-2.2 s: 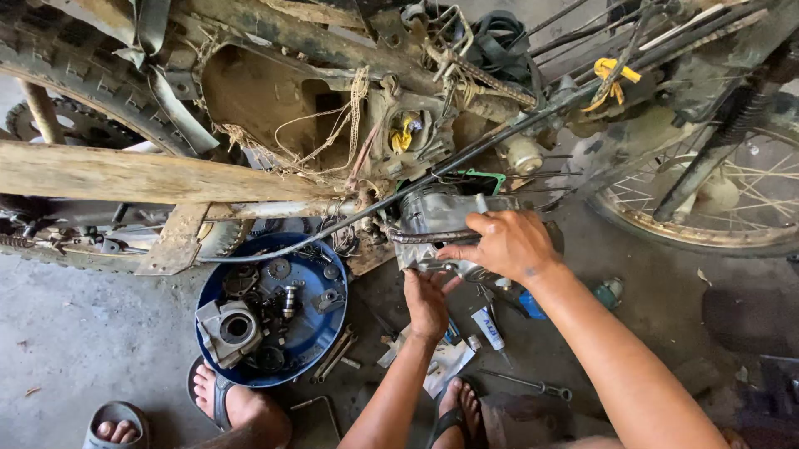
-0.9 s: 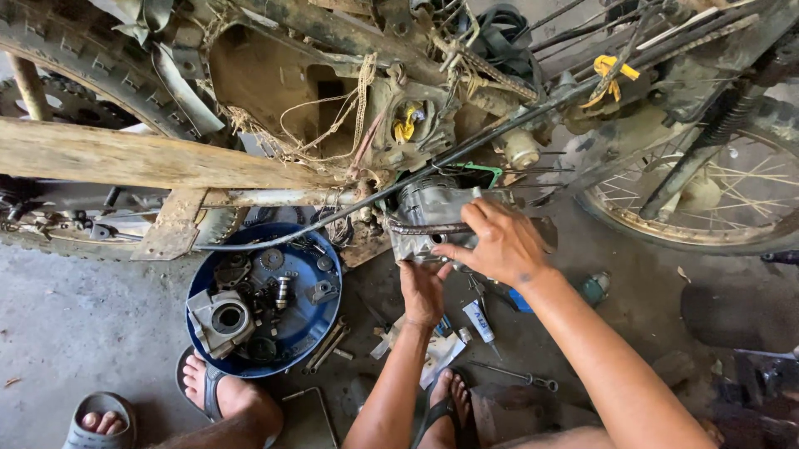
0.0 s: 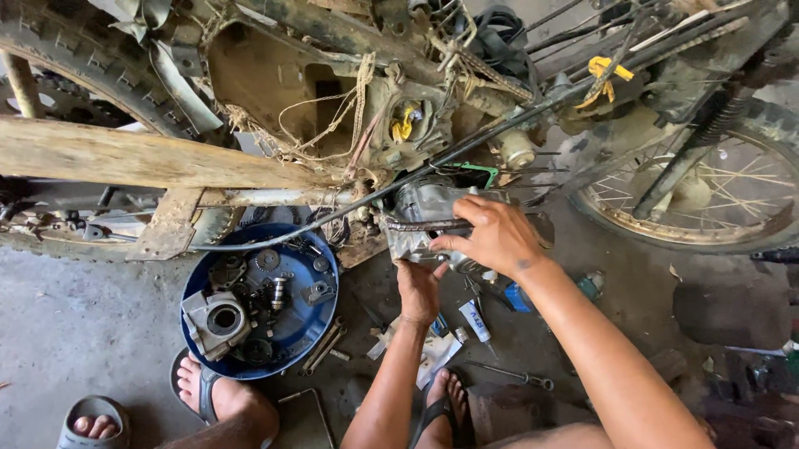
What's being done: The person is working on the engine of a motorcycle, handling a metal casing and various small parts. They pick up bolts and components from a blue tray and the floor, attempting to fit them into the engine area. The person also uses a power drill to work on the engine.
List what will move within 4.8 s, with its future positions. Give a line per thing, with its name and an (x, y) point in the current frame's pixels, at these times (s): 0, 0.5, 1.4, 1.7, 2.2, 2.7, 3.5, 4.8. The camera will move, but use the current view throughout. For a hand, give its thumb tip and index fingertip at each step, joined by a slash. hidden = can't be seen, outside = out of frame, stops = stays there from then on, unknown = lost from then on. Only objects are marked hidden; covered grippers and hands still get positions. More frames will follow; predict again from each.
silver metal engine side cover: (447, 223) (446, 222) (444, 222) (445, 225) (460, 225) (461, 240) (472, 229) (501, 228)
left hand: (396, 260)/(419, 240) (394, 259)/(414, 238) (397, 257)/(415, 238) (403, 259)/(416, 239) (394, 267)/(424, 249) (392, 268)/(422, 250) (398, 272)/(422, 261) (441, 265)/(439, 270)
right hand: (434, 247)/(461, 218) (433, 245)/(451, 214) (439, 245)/(462, 218) (443, 251)/(467, 219) (465, 244)/(488, 216) (497, 262)/(520, 229) (530, 268)/(521, 230) (560, 262)/(538, 224)

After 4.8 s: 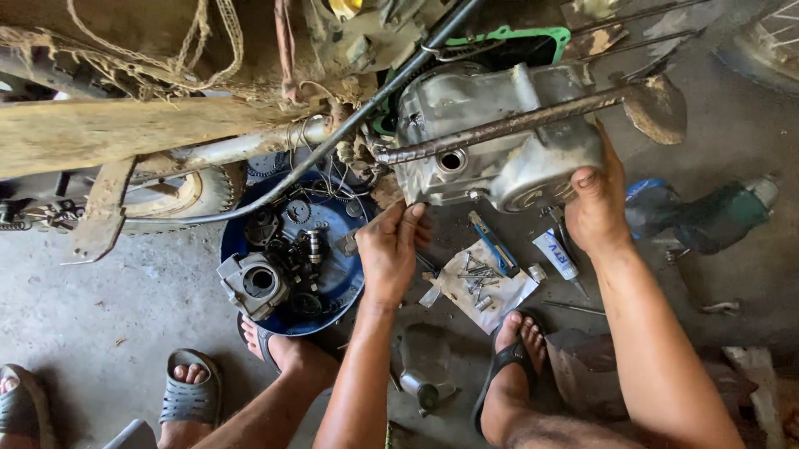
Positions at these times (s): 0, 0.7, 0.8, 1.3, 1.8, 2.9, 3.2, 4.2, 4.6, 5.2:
silver metal engine side cover: (499, 137) (500, 139) (499, 139) (499, 129) (531, 128) (503, 141) (503, 140) (494, 136) (498, 147) (506, 150)
left hand: (420, 205)/(424, 210) (427, 210)/(422, 217) (425, 209)/(420, 216) (428, 206)/(421, 208) (508, 179)/(503, 106) (487, 152)/(468, 129) (483, 156)/(466, 133) (447, 231)/(426, 227) (414, 219)/(407, 210) (423, 216)/(415, 220)
right hand: (588, 181)/(572, 113) (586, 176)/(564, 125) (585, 176)/(566, 124) (587, 167)/(580, 99) (596, 168)/(582, 96) (531, 195)/(537, 136) (527, 194)/(539, 133) (543, 189)/(557, 128) (549, 203)/(582, 116) (560, 202)/(573, 157)

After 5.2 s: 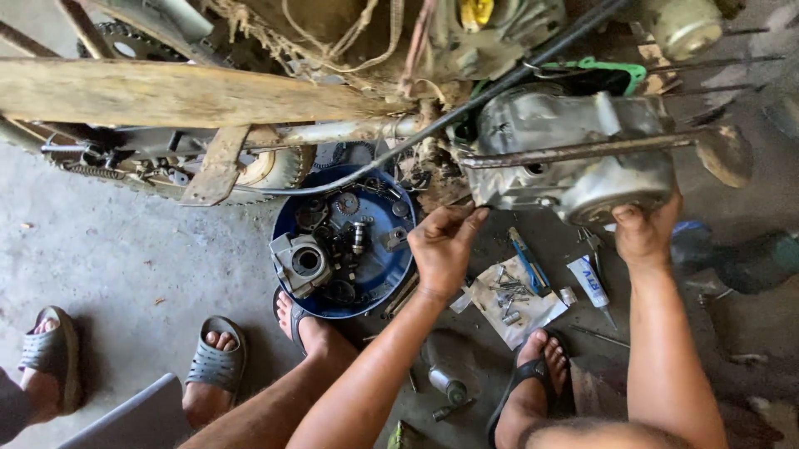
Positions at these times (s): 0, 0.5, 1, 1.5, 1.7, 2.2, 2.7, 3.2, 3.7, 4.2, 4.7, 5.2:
silver metal engine side cover: (571, 155) (563, 154) (566, 162) (568, 160) (569, 158) (564, 155) (562, 154) (567, 150) (566, 157) (560, 153) (558, 154) (552, 166)
right hand: (622, 209)/(635, 167) (623, 205)/(632, 164) (620, 216)/(635, 174) (613, 218)/(636, 176) (622, 214)/(633, 175) (618, 210)/(627, 171) (617, 212)/(622, 173) (622, 206)/(640, 167) (639, 214)/(651, 169) (627, 211)/(633, 151) (617, 218)/(628, 161) (605, 222)/(629, 161)

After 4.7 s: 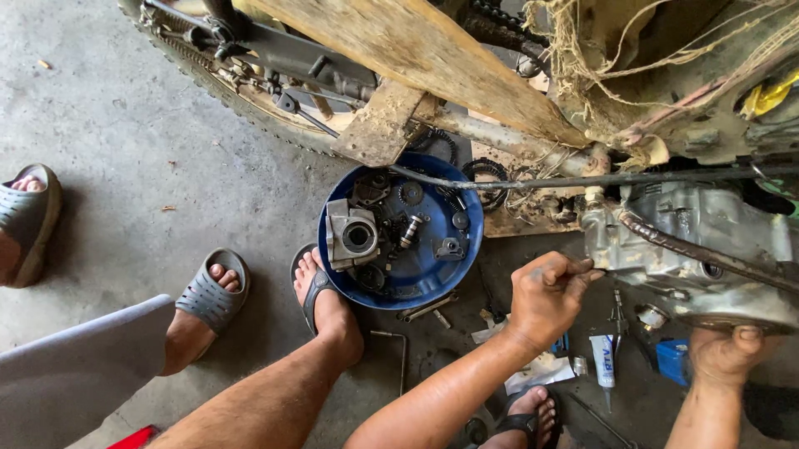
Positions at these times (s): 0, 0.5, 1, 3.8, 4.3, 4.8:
silver metal engine side cover: (699, 253) (693, 263) (699, 261) (543, 139) (527, 138) (573, 191)
left hand: (582, 274)/(583, 274) (582, 275)/(578, 276) (584, 273)/(581, 272) (509, 171)/(513, 181) (492, 169)/(496, 184) (533, 233)/(521, 229)
right hand: (746, 337)/(757, 284) (741, 338)/(766, 286) (744, 339)/(753, 301) unknown

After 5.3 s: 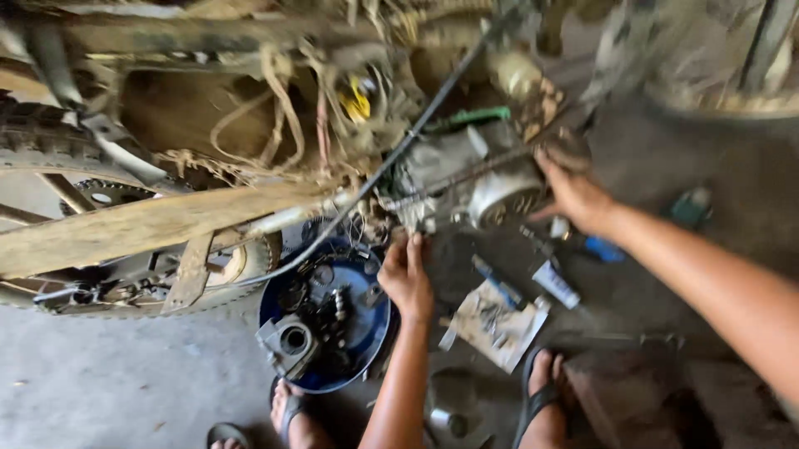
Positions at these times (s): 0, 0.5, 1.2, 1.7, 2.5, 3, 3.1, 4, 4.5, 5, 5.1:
silver metal engine side cover: (468, 177) (501, 183) (513, 181) (502, 176) (506, 175) (500, 173) (499, 173) (494, 174) stops
left hand: (412, 237)/(414, 242) (444, 234)/(445, 231) (447, 225)/(455, 226) (438, 225)/(447, 224) (440, 227)/(447, 226) (438, 228)/(443, 224) (438, 228)/(437, 222) (433, 227)/(434, 223) (432, 229)/(434, 230) stops
right hand: (545, 170)/(537, 151) (576, 167)/(550, 170) (592, 162)/(555, 176) (581, 160)/(548, 172) (579, 154)/(548, 169) (573, 152)/(543, 167) (573, 152)/(542, 168) (568, 149)/(542, 170) stops

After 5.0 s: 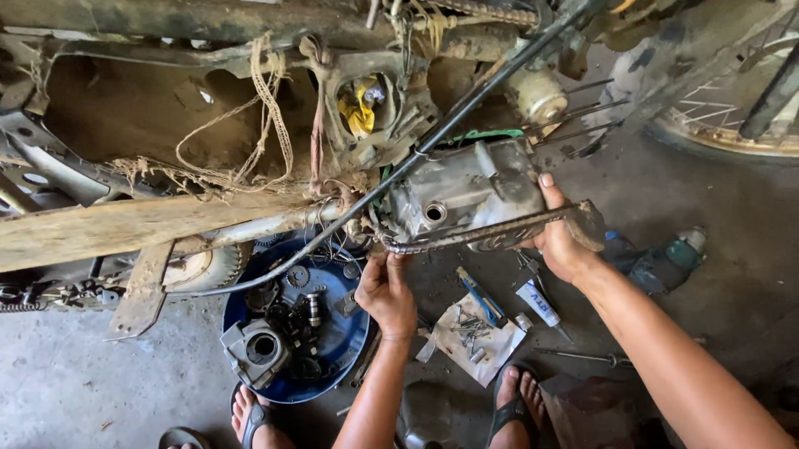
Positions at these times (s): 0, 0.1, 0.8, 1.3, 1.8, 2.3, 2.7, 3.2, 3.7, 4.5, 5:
right hand: (548, 182)/(517, 201) (548, 182)/(514, 198) (548, 179)/(515, 191) (548, 180)/(510, 190) (545, 185)/(512, 193) (543, 184)/(510, 194) (545, 185)/(513, 196) (545, 184)/(515, 195) (546, 190)/(513, 198) (549, 195)/(501, 210) (556, 193)/(509, 203)

